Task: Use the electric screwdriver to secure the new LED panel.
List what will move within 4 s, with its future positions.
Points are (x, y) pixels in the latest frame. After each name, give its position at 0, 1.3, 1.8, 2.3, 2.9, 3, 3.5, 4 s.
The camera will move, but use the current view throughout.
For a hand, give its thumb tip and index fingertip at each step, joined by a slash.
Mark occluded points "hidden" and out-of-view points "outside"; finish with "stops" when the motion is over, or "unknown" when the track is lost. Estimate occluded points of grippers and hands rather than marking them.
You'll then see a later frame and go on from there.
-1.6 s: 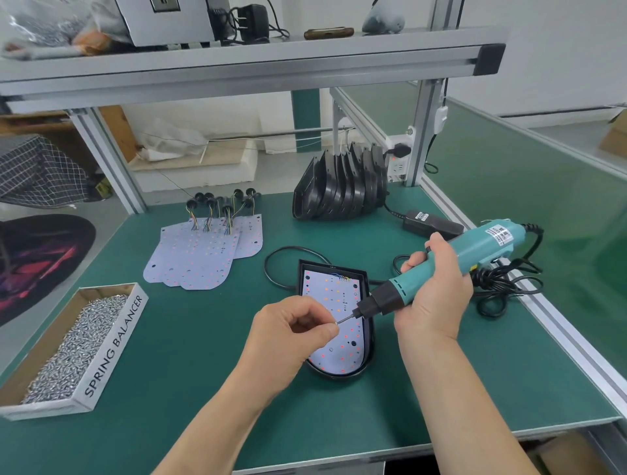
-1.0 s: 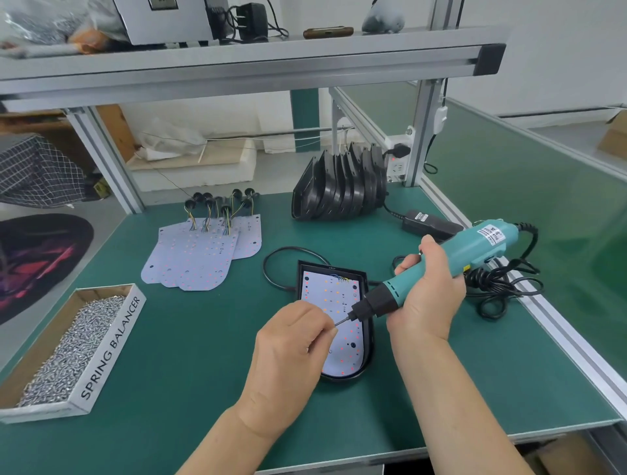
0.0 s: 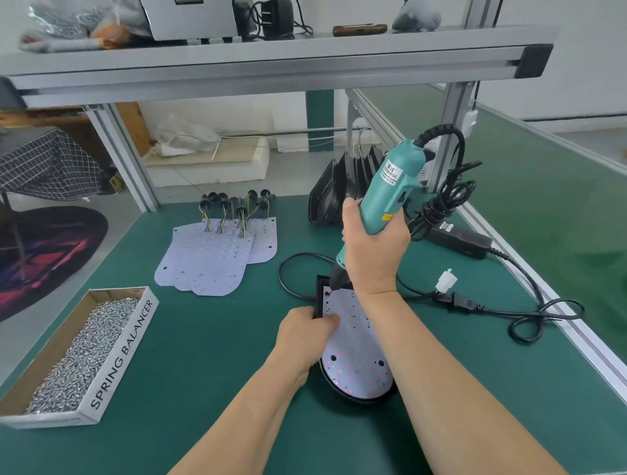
teal electric screwdriver: (377, 211) (375, 212) (530, 254) (455, 311) (462, 315) stops
assembled black lamp with LED panel: (355, 341) (354, 341) (315, 324) (322, 328) (322, 328) (322, 327) (354, 316) (512, 252)
left hand: (336, 319)/(334, 323) (336, 318)/(334, 323) (296, 315)/(301, 316) (298, 314)/(304, 318) (298, 313)/(302, 319) (298, 309)/(304, 315) (295, 283)/(331, 300) (297, 293)/(324, 318)
right hand: (351, 198)/(361, 214) (343, 199)/(355, 210) (505, 219)/(521, 230) (436, 288)/(467, 273) (392, 327)/(387, 332) (381, 325)/(379, 330) (364, 338)/(358, 320) (489, 286)/(502, 267)

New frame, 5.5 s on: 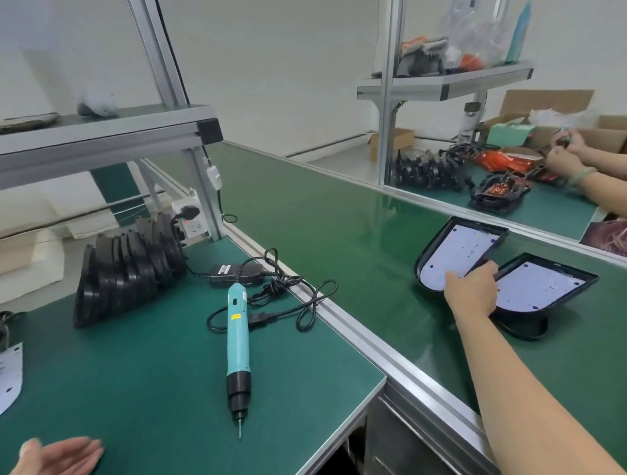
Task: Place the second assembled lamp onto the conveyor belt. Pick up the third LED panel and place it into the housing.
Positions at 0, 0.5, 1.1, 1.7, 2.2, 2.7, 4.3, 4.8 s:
black plastic lamp housing: (86, 287) (86, 287) (86, 287) (86, 287) (86, 287) (79, 279) (68, 406) (59, 419)

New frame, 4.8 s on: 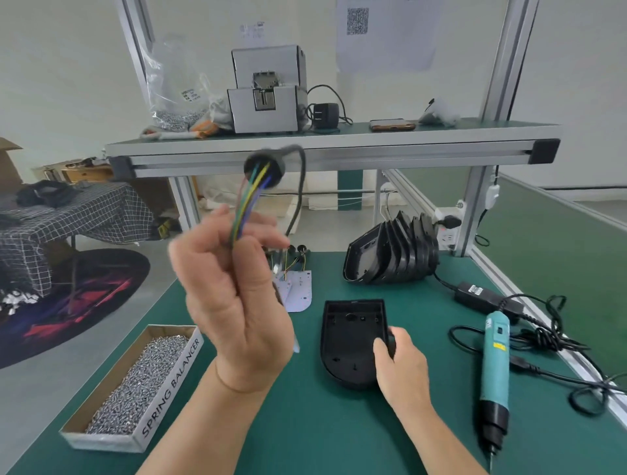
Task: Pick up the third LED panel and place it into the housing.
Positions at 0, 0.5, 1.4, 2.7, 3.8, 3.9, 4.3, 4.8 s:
black plastic lamp housing: (354, 343) (362, 343) (362, 343) (371, 357) (338, 367) (344, 374) (348, 374) (352, 368)
white LED panel with black cable: (265, 309) (299, 310) (263, 395) (333, 355) (288, 366) (292, 373) (296, 374) (298, 370)
right hand: (378, 340)/(387, 326) (341, 377)/(300, 346) (382, 309)/(379, 309) (359, 307)/(369, 317) (397, 294)/(396, 305) (394, 243)/(373, 266) (375, 265)/(369, 261) (360, 274)/(360, 271)

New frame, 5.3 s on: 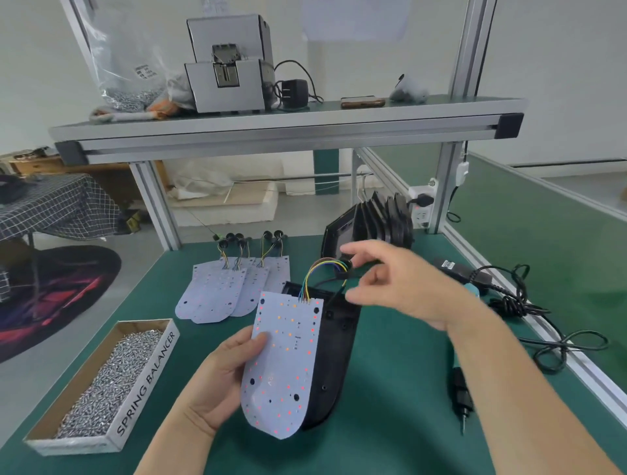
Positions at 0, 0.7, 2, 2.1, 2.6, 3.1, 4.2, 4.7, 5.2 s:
black plastic lamp housing: (331, 353) (341, 362) (348, 357) (353, 355) (352, 357) (357, 354) (344, 353) (334, 360) (321, 323)
white LED panel with black cable: (282, 362) (295, 361) (301, 358) (304, 355) (306, 360) (311, 361) (335, 353) (331, 358) (319, 325)
left hand: (265, 337)/(284, 328) (284, 336)/(297, 331) (290, 328)/(305, 322) (294, 328)/(307, 321) (290, 335)/(302, 332) (298, 335)/(305, 333) (305, 335)/(294, 302) (323, 345)/(313, 321) (305, 312)/(303, 297)
right hand: (344, 297)/(337, 258) (334, 305)/(331, 289) (334, 296)/(332, 305) (338, 299)/(331, 298) (346, 296)/(367, 312) (379, 271)/(382, 284) (376, 313)/(378, 317) (365, 296)/(363, 294) (386, 208)/(385, 202)

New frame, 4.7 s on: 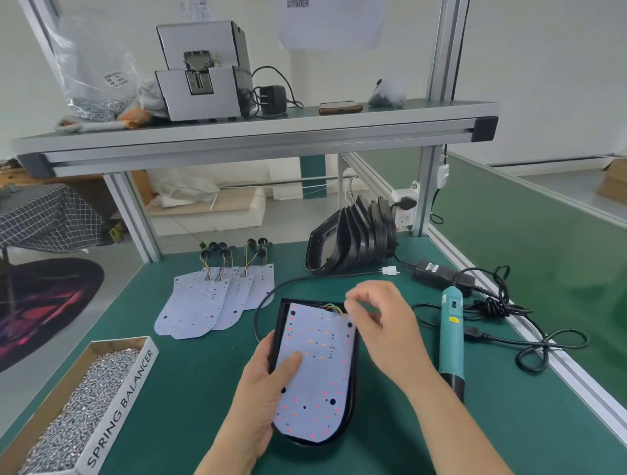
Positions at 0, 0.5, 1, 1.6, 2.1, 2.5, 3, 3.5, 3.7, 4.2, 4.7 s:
black plastic lamp housing: (318, 372) (305, 335) hidden hidden hidden (308, 334) (319, 357) (321, 353) (320, 353) (316, 363) (320, 381)
white LED panel with black cable: (315, 370) (304, 335) hidden hidden hidden (308, 333) (317, 355) (316, 347) (317, 346) (317, 363) (319, 382)
left hand: (307, 357)/(297, 332) (289, 322)/(287, 307) unknown
right hand: (348, 305)/(346, 303) (369, 212)/(368, 207) unknown

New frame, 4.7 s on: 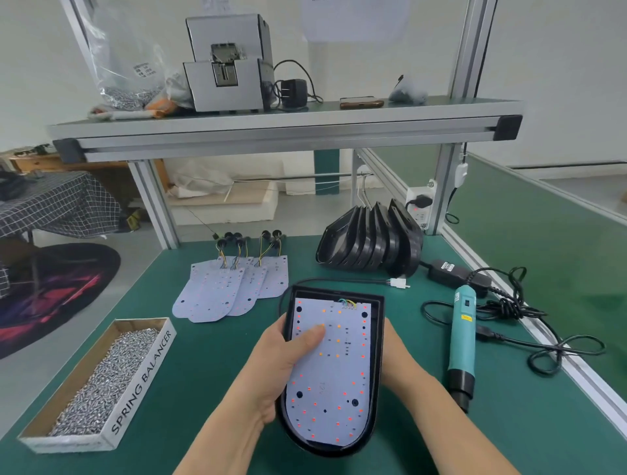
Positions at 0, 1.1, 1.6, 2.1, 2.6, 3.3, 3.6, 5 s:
black plastic lamp housing: (331, 368) (324, 376) (320, 377) (331, 367) (288, 370) (270, 385) (278, 376) hidden
white LED panel with black cable: (330, 369) (321, 375) (318, 375) (333, 369) (291, 371) hidden hidden hidden
left hand: (326, 328)/(329, 321) (314, 328)/(314, 316) (312, 323)/(312, 306) (321, 324)/(317, 309) (270, 329)/(275, 313) (325, 323)/(309, 327) (307, 323)/(307, 325) unknown
right hand: (338, 333)/(349, 340) (344, 323)/(341, 317) (346, 318)/(341, 316) (326, 329)/(310, 297) (338, 315)/(335, 326) (321, 314)/(340, 325) (326, 314)/(339, 330) (333, 298)/(324, 298)

